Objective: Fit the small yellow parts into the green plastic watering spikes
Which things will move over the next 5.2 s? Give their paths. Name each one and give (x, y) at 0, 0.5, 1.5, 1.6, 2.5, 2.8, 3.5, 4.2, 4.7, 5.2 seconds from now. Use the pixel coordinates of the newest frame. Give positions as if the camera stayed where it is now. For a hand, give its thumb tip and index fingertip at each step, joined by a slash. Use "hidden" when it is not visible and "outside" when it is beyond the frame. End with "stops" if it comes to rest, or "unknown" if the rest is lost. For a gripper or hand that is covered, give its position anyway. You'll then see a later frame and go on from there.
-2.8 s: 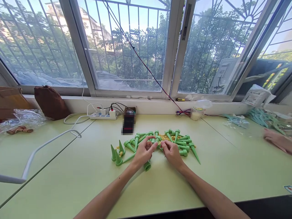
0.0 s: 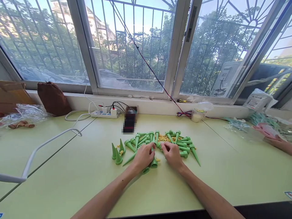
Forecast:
small yellow plastic part: hidden hidden hidden hidden (163, 134) (163, 141) (159, 147) stops
left hand: (152, 151)/(155, 151) (153, 147)/(155, 148) (155, 150)/(158, 152) (156, 151)/(158, 152) (157, 151)/(159, 153) (157, 150)/(160, 151) (158, 151)/(160, 153) (158, 152)/(158, 153) (157, 150)/(156, 157) (158, 148)/(157, 156)
right hand: (161, 143)/(165, 152) (159, 145)/(164, 154) (162, 134)/(162, 139) (164, 133)/(163, 135) (164, 133)/(163, 135) (166, 143)/(163, 144) (160, 145)/(160, 148) (158, 147)/(159, 147) (157, 148)/(159, 151) (159, 146)/(160, 148)

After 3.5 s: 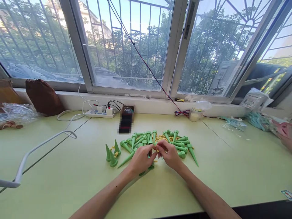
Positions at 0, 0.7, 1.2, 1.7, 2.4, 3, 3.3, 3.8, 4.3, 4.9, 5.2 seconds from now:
green plastic watering spike: (151, 166) (151, 166) (151, 166) (151, 166) (151, 166) (151, 166) (155, 161) (155, 158) (150, 150) stops
small yellow plastic part: (156, 147) (155, 147) (154, 149) (156, 147) (160, 142) (160, 142) (160, 142) (160, 142) (159, 142) stops
left hand: (155, 152)/(157, 154) (155, 153)/(155, 154) (154, 151)/(153, 158) (155, 149)/(154, 157) (155, 155)/(152, 162) (155, 153)/(153, 161) (157, 152)/(155, 158) (157, 152)/(158, 152) (151, 143)/(152, 144) stops

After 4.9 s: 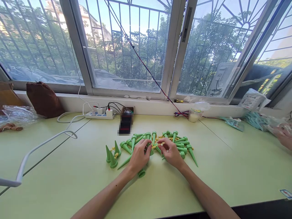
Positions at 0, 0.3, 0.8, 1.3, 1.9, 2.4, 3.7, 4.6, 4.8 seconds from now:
right hand: (158, 145)/(158, 144) (158, 145)/(157, 145) (157, 147)/(156, 146) (155, 148)/(156, 148) (156, 148)/(155, 148) (156, 148)/(154, 148) (156, 148)/(154, 151) stops

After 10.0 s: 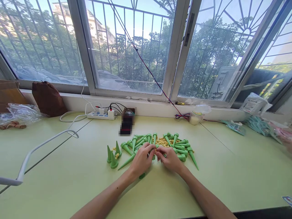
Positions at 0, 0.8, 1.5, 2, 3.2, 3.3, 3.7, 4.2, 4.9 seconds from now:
green plastic watering spike: (154, 156) (154, 156) (155, 151) (155, 152) (140, 138) (139, 139) (135, 138) (131, 137) hidden
left hand: (154, 149)/(158, 150) (154, 149)/(158, 149) (155, 153)/(158, 140) (158, 154)/(159, 151) (141, 138)/(142, 135) (140, 139)/(141, 131) (135, 148)/(140, 132) (130, 144)/(134, 138) (129, 147)/(133, 144)
right hand: (156, 152)/(156, 159) (156, 149)/(158, 159) (157, 148)/(158, 153) (159, 147)/(161, 151) (159, 146)/(159, 151) (159, 145)/(159, 152) (159, 146)/(160, 153) stops

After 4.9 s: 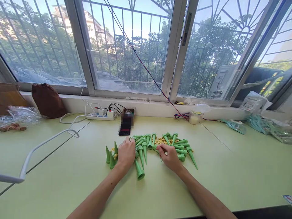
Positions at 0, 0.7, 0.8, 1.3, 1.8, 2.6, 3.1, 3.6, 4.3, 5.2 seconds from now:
green plastic watering spike: (139, 169) (139, 169) (139, 169) (139, 169) (139, 169) (139, 169) (150, 168) (155, 170) (155, 169) (151, 164)
left hand: (129, 147)/(133, 145) (128, 143)/(133, 140) (127, 142)/(133, 141) (140, 143)/(144, 149) (144, 147)/(144, 151) (144, 150)/(144, 156) (150, 155)/(149, 159) (158, 165)/(155, 166) (155, 165)/(156, 162) (153, 157)/(155, 160)

